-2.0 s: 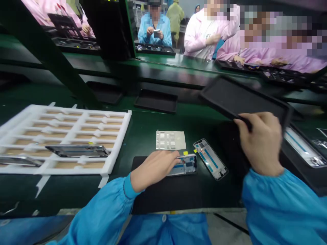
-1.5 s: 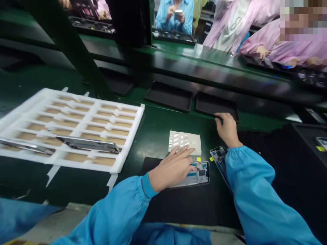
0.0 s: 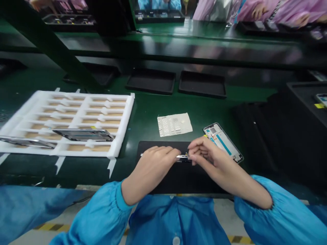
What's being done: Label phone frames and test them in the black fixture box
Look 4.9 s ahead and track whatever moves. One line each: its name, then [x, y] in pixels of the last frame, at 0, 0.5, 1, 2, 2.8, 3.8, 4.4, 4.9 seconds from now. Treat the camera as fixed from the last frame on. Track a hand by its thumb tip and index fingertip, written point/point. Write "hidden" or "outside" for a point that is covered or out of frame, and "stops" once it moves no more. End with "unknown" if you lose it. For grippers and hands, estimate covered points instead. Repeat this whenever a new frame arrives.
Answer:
phone frame with blue strips: [176, 157] [181, 159] [180, 162] [170, 150] [166, 150] [166, 163] [162, 163] [164, 167]
left hand: [176, 158]/[177, 157] [180, 161]/[182, 160] [179, 164]/[182, 163] [175, 139]/[179, 140] [172, 138]/[174, 139] [165, 165]/[168, 161] [160, 170]/[168, 165] [159, 172]/[165, 169]
right hand: [192, 153]/[189, 150] [194, 159]/[193, 154] [198, 165]/[196, 166] [177, 119]/[175, 121] [180, 106]/[181, 110] [176, 161]/[171, 163] [181, 173]/[169, 164] [182, 170]/[186, 149]

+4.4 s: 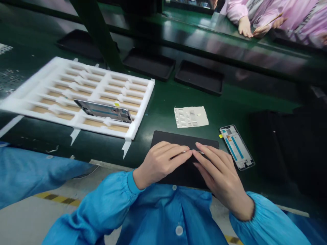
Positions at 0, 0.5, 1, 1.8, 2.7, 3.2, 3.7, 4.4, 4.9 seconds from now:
phone frame with blue strips: [185, 152] [188, 156] [135, 134] [98, 119] stops
phone frame with blue strips: outside outside outside outside [278, 152] [210, 149] [199, 143] [193, 144] [191, 145]
shallow black tray: outside outside outside outside outside outside [236, 82] [233, 80] [233, 80]
left hand: [186, 157]/[193, 154] [183, 159]/[190, 157] [143, 179]/[140, 189] [145, 168]/[149, 171] [278, 183]/[242, 139] [208, 143]/[204, 136] [199, 137]/[196, 127] [200, 137]/[193, 141] [198, 136]/[193, 138]
right hand: [201, 165]/[194, 153] [205, 161]/[214, 142] [158, 140]/[159, 142] [223, 129]/[222, 118] [285, 186]/[295, 169] outside [225, 89]/[228, 86] [192, 108]/[190, 112] [199, 103]/[199, 105]

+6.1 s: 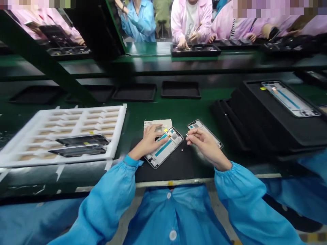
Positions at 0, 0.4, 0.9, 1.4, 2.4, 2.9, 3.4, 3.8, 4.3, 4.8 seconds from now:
phone frame with blue strips: [163, 147] [168, 149] [167, 148] [168, 148] [149, 149] [148, 150] [145, 155] [143, 157] stops
left hand: [169, 139]/[167, 137] [170, 151]/[173, 147] [169, 151]/[170, 149] [171, 150]/[173, 149] [155, 140]/[159, 140] [152, 143]/[158, 141] [149, 160]/[152, 154] [147, 162]/[149, 158] stops
right hand: [188, 136]/[188, 135] [181, 148]/[184, 146] [180, 151]/[184, 150] [185, 154]/[174, 149] [156, 125]/[154, 127] [156, 126]/[159, 125] [159, 153]/[154, 150] [157, 156]/[152, 155] [161, 154]/[156, 161] [158, 163]/[150, 154]

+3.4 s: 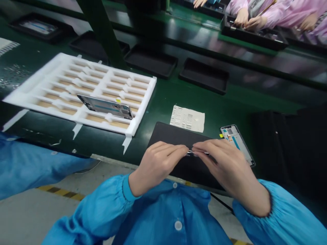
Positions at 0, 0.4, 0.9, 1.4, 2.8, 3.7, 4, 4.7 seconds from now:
phone frame with blue strips: [186, 152] [184, 154] [184, 156] [184, 156] [126, 124] [100, 114] stops
phone frame with blue strips: outside outside outside outside outside outside outside [257, 141]
left hand: [182, 156]/[188, 150] [180, 158]/[185, 155] [179, 161]/[185, 156] [180, 160]/[188, 156] [84, 162]/[79, 163] [156, 156]/[166, 160] [199, 172]/[212, 177] [284, 149]/[250, 125]
right hand: [199, 153]/[194, 148] [195, 156]/[187, 152] [205, 158]/[194, 161] [195, 165]/[189, 151] [144, 130]/[146, 129] outside outside [289, 186]/[286, 170]

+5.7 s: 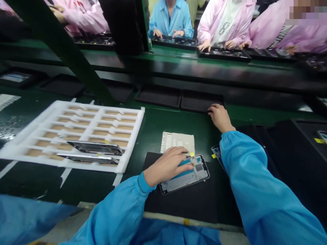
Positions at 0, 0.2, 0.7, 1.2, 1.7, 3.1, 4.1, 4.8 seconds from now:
phone frame with blue strips: [184, 175] [183, 176] [183, 178] [184, 180] [195, 190] [202, 196] [173, 172] [179, 197]
left hand: [193, 168]/[189, 163] [194, 173]/[187, 167] [195, 174]/[190, 167] [194, 172]/[188, 166] [190, 184]/[183, 187] [188, 194]/[199, 191] [179, 159]/[181, 159] [173, 196]/[180, 192]
right hand: [210, 111]/[207, 110] [200, 118]/[197, 116] [180, 137]/[179, 140] [189, 124]/[190, 128] [208, 190]/[207, 188] [213, 192]/[205, 187] [188, 125]/[186, 127] [189, 194]/[185, 193]

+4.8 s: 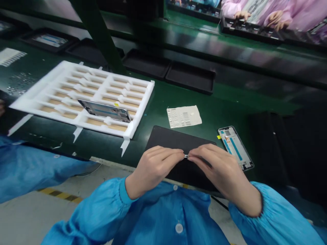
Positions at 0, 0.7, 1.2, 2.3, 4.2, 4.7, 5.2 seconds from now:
phone frame with blue strips: [185, 156] [182, 158] [179, 160] [111, 131] [94, 121] stops
phone frame with blue strips: hidden hidden hidden hidden outside [206, 144] [178, 138]
left hand: [177, 159]/[184, 157] [177, 163]/[183, 159] [176, 164]/[182, 160] [121, 190]/[130, 189] [259, 199]/[252, 162] [209, 140]/[201, 145] [191, 136]/[185, 136]
right hand: [193, 159]/[189, 157] [190, 162]/[186, 160] [188, 164]/[181, 155] [133, 134]/[135, 134] [326, 184]/outside unknown

